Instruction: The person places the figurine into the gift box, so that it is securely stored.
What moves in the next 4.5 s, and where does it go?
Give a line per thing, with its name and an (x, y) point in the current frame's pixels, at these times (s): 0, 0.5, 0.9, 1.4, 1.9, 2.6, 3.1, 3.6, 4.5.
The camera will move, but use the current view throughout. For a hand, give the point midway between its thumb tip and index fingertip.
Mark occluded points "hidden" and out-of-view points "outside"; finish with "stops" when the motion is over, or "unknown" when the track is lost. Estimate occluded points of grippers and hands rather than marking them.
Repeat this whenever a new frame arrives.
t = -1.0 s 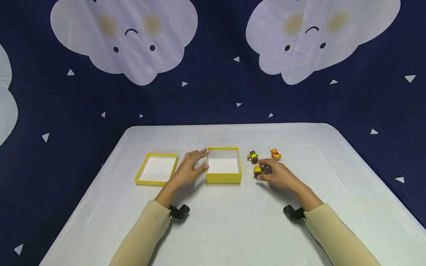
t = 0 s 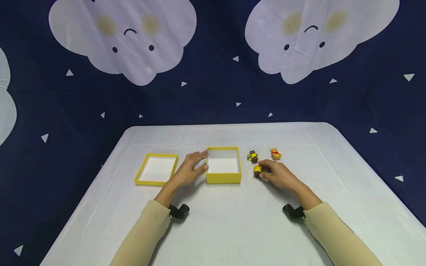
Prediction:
yellow and brown minion figurine: (258, 171) (257, 171) (257, 170) (253, 166) (246, 162) (233, 158) (225, 160) (220, 164) (217, 168)
right hand: (260, 169) (260, 169) (259, 168) (255, 164) (248, 160) (235, 157) (226, 158) (220, 162) (217, 168)

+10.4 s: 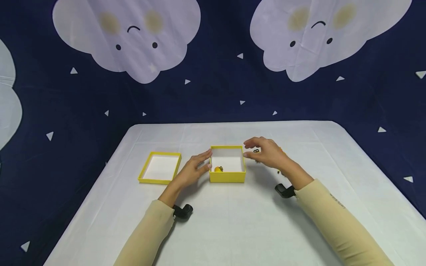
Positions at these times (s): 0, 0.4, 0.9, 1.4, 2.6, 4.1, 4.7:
yellow minion figurine with black goggles: (257, 154) (257, 154) (257, 154) (257, 154) (257, 154) (256, 148) (247, 148)
right hand: (245, 150) (252, 148) (257, 149) (256, 152) (257, 154) (256, 148) (247, 148)

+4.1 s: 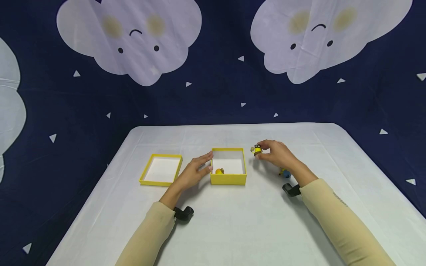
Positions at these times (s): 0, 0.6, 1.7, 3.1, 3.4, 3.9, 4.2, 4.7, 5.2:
yellow minion figurine with black goggles: (257, 150) (248, 149) (231, 153) (224, 156) (225, 158) (229, 160) (227, 166) (223, 167) (223, 167)
right hand: (257, 150) (247, 150) (231, 153) (224, 156) (224, 157) (228, 159) (230, 162) (227, 163) (224, 165)

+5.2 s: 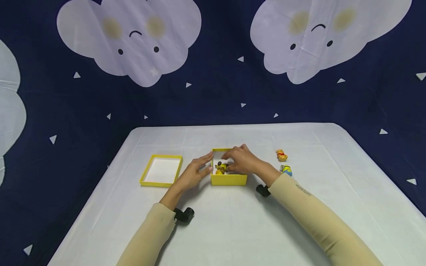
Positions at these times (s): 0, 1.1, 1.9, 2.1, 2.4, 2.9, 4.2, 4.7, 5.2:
yellow minion figurine with black goggles: (223, 167) (222, 166) (227, 169) (227, 169) (227, 169) (229, 167) (237, 166) (236, 168) (235, 170)
right hand: (224, 165) (220, 167) (227, 168) (227, 169) (227, 170) (228, 169) (237, 169) stops

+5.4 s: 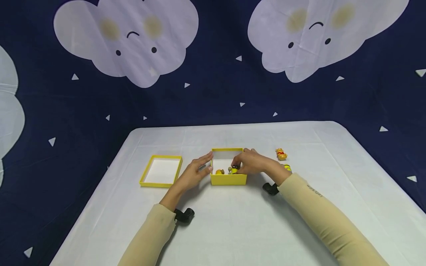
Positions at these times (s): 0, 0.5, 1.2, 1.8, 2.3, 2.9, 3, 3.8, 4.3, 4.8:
right hand: (235, 171) (234, 172) (234, 172) (237, 163) (256, 158) (278, 163) (280, 164) (286, 169) stops

